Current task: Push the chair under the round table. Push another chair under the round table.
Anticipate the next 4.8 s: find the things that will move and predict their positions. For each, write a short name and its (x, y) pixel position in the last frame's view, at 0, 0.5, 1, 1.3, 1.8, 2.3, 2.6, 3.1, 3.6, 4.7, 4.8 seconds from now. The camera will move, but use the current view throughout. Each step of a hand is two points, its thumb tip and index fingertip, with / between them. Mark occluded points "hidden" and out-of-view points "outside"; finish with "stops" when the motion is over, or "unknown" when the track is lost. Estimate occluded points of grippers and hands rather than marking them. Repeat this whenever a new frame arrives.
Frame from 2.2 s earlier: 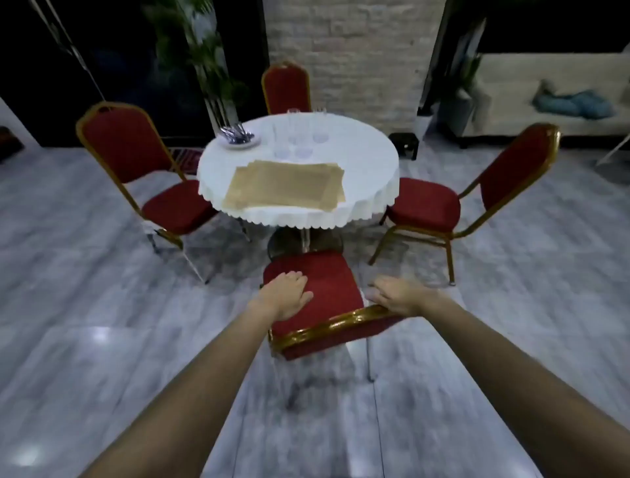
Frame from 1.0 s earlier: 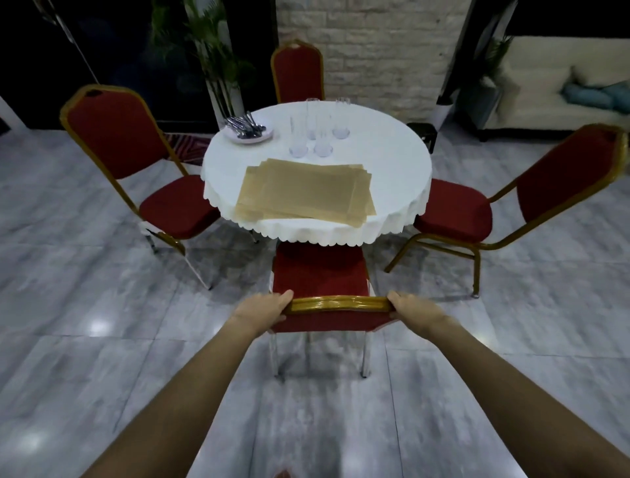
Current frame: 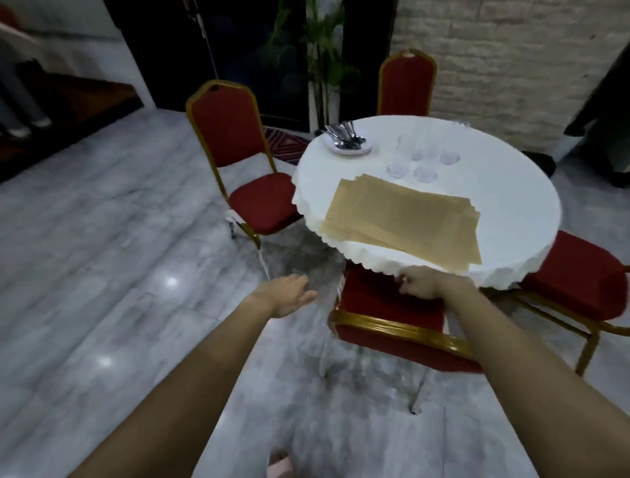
red chair with gold frame: (248, 177) (248, 177) (248, 177) (248, 177) (248, 177) (248, 177) (248, 177) (248, 177) (255, 156) (259, 131) (261, 131)
left hand: (316, 292)/(304, 289) (122, 228)/(122, 232) (100, 182)/(98, 184) (97, 140)/(97, 146) (104, 108)/(104, 110) (149, 83)/(151, 83) (190, 67)/(194, 66) (261, 71)/(269, 75) (247, 86)/(251, 96) (243, 93)/(248, 93) (245, 94)/(250, 95)
right hand: (410, 292)/(402, 288) (167, 214)/(190, 215) (138, 167)/(153, 172) (131, 129)/(145, 132) (131, 100)/(144, 104) (168, 79)/(179, 86) (204, 60)/(214, 67) (263, 76)/(266, 86) (224, 87)/(223, 103) (218, 102)/(224, 106) (219, 109)/(222, 112)

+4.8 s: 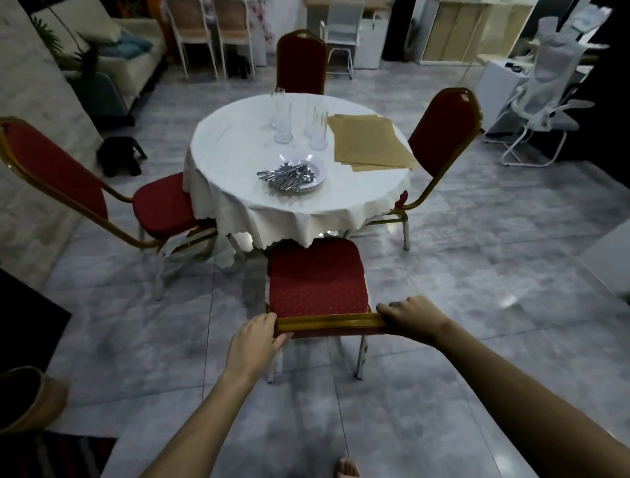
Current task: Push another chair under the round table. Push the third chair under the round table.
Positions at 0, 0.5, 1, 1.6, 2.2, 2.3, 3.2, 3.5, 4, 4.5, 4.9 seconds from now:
red chair with gold frame: (319, 301) (320, 279) (319, 274) (303, 280) stops
red chair with gold frame: (116, 202) (116, 202) (116, 202) (116, 202) (116, 202) (116, 202) (116, 202) (116, 202) (116, 202) (116, 202) (105, 186)
left hand: (291, 330)/(278, 329) (296, 290)/(288, 287) (290, 278)/(282, 272) (192, 264)/(179, 259) outside outside outside outside (75, 100)/(82, 104) (86, 116)/(102, 122) (14, 131)/(31, 145)
right hand: (383, 332)/(388, 316) (381, 269)/(382, 260) (376, 262)/(376, 255) (251, 225)/(266, 236) outside/(2, 187) outside outside outside/(6, 80) (102, 99)/(112, 107) (70, 116)/(86, 130) outside/(4, 139)

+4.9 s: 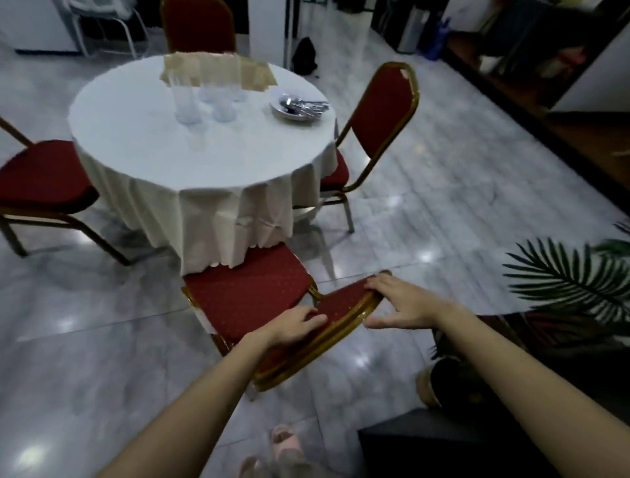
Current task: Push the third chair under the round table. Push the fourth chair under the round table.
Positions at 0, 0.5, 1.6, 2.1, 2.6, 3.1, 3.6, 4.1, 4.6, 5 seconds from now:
red chair with gold frame: (281, 315) (277, 305) (236, 262) (240, 248) (235, 247) (209, 256) stops
left hand: (327, 317)/(319, 319) (324, 343)/(331, 310) (191, 269)/(195, 258) (186, 241)/(194, 233) (189, 250)/(177, 243) outside outside outside outside outside
right hand: (366, 322)/(366, 289) (355, 309)/(373, 284) (291, 251)/(280, 241) (293, 226)/(284, 220) (275, 226)/(279, 225) (58, 205)/(84, 199) outside outside outside outside

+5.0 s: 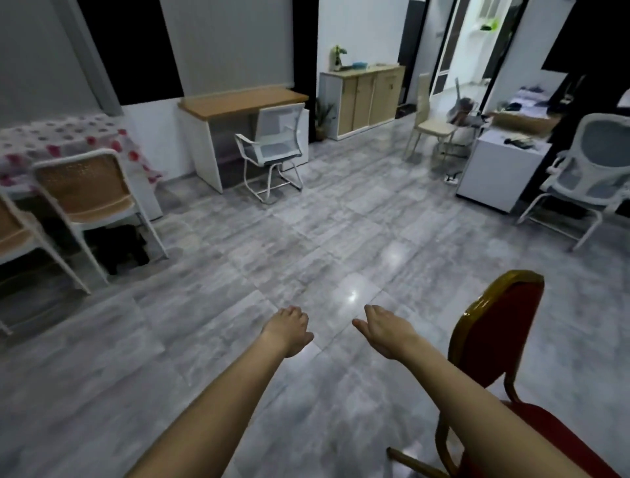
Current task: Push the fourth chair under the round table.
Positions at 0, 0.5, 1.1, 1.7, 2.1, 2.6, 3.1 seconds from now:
red chair with gold frame: (502, 384) (502, 384) (502, 384) (521, 424) (529, 422) outside outside
left hand: (310, 329)/(302, 310) (384, 210)/(377, 202) (536, 225)/(535, 229) (523, 277)/(528, 293) (525, 287)/(538, 295) (566, 330)/(573, 339) outside
right hand: (357, 319)/(369, 318) (432, 207)/(443, 212) (584, 267)/(599, 289) (485, 289)/(498, 326) (477, 311)/(484, 304) (539, 400)/(553, 415) outside

